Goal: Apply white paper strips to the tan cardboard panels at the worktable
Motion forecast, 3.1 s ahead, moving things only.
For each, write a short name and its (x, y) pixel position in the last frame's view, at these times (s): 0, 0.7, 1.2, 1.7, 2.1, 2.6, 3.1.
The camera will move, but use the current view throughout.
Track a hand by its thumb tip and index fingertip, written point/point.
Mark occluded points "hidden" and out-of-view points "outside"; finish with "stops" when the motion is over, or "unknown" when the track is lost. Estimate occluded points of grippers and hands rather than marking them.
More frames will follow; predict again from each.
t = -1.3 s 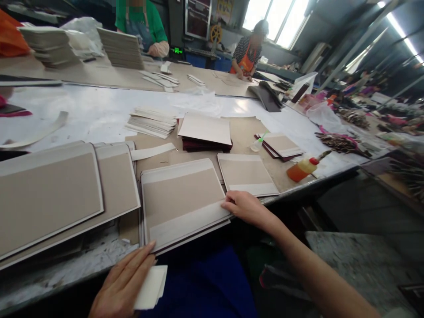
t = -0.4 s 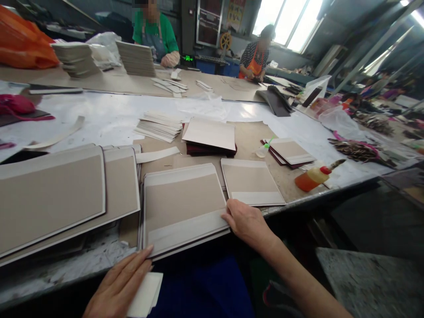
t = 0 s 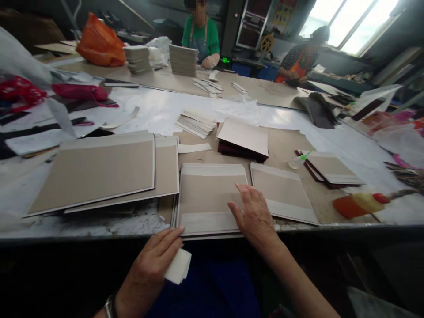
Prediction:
bunch of white paper strips: (178, 266) (176, 266) (170, 266) (160, 262) (91, 250) outside outside
tan cardboard panel: (103, 170) (103, 170) (103, 170) (103, 170) (103, 170) (115, 172) (112, 172)
white paper strip: (209, 222) (213, 222) (211, 220) (223, 211) (209, 218) stops
left hand: (172, 251)/(183, 242) (170, 252)/(182, 243) (171, 255)/(180, 243) (162, 250)/(172, 238) (109, 230)/(117, 228) (8, 208)/(11, 225) (9, 211)/(11, 218)
right hand: (229, 202)/(234, 186) (249, 209)/(249, 203) (252, 205)/(251, 207) (255, 199)/(258, 199) (249, 198)/(252, 199) (146, 177)/(150, 181) (143, 178)/(145, 183)

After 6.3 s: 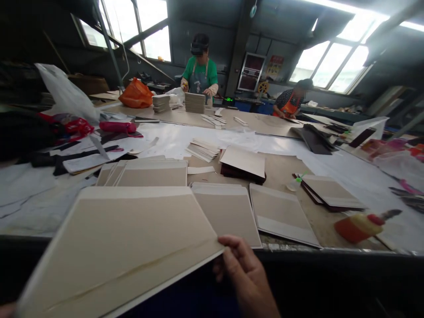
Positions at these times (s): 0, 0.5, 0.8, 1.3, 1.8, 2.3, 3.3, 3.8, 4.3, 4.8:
bunch of white paper strips: hidden (180, 227) (173, 252) (177, 270) (172, 263) (192, 279) (185, 278) (181, 270) (180, 281) (167, 260)
tan cardboard panel: (126, 247) (221, 213) stops
white paper strip: hidden hidden hidden hidden hidden hidden hidden hidden (202, 293) (196, 264)
right hand: (224, 251)/(216, 243) (261, 240)/(260, 234) (249, 241)/(248, 237) (195, 252)/(198, 265) (188, 250)/(192, 266) (211, 240)/(210, 255) (215, 243)/(209, 249) (202, 256)/(198, 265) (218, 237)/(214, 250) (186, 276)/(192, 280)

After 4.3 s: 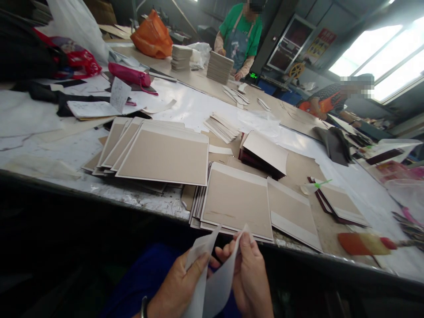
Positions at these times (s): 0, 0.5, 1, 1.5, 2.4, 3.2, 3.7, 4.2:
bunch of white paper strips: (199, 261) (190, 240) (209, 267) (210, 256) (209, 253) hidden hidden (208, 253)
white paper strip: (223, 278) (217, 249) (222, 219) (223, 214) (236, 217) (234, 220) (233, 219) (237, 220)
left hand: (213, 253)/(214, 264) (210, 245)/(200, 256) (203, 249)/(208, 250) (201, 235)/(209, 235) (203, 240)/(208, 233) unknown
right hand: (244, 230)/(235, 239) (207, 258)/(212, 263) (222, 211)/(232, 220) (220, 208)/(226, 217) (267, 223)/(272, 229) (266, 227)/(268, 229) (264, 227)/(267, 227) (279, 226)/(274, 231)

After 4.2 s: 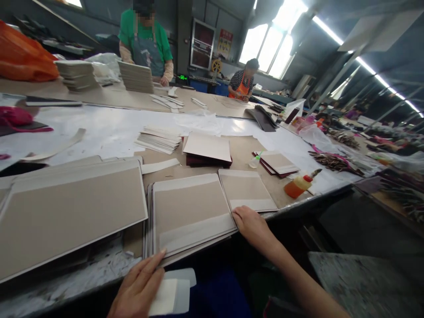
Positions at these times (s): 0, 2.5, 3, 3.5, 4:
bunch of white paper strips: (172, 293) hidden hidden (148, 258) (151, 260)
tan cardboard panel: (192, 212) (167, 213) (225, 198) (252, 186) (249, 191)
tan cardboard panel: hidden hidden (213, 217) (213, 217) (191, 217)
white paper strip: (197, 232) (178, 239) (229, 216) (256, 202) (254, 206)
right hand: (236, 213)/(235, 220) (232, 219)/(223, 218) (272, 211)/(265, 209) (276, 202)/(277, 200) (242, 218)/(237, 219)

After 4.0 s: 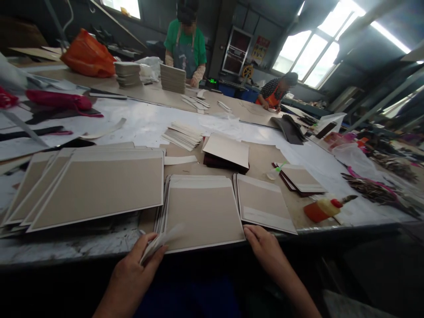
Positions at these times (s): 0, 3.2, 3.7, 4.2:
tan cardboard panel: (203, 212) (195, 206) stops

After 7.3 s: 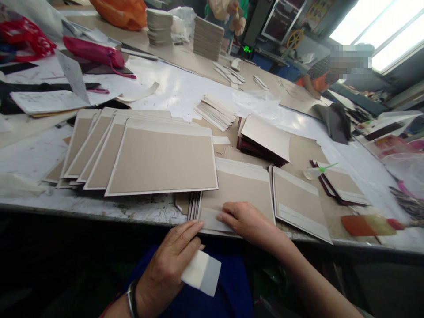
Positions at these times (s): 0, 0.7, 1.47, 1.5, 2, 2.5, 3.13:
bunch of white paper strips: (201, 272) (203, 265) (201, 265) (201, 265) (203, 265) (204, 265) (207, 265)
white paper strip: (225, 222) (233, 224) (235, 225) (235, 225) (235, 226) (234, 226) (243, 227)
left hand: (196, 249)/(204, 243) (197, 248)/(204, 243) (195, 254)/(204, 244) (195, 255)/(204, 244) (194, 261)/(204, 246) unknown
right hand: (220, 215)/(227, 225) (246, 223)/(257, 229) (268, 226)/(275, 232) (268, 226)/(274, 232) (268, 227)/(275, 231) (269, 227)/(277, 233) (231, 257)/(239, 226)

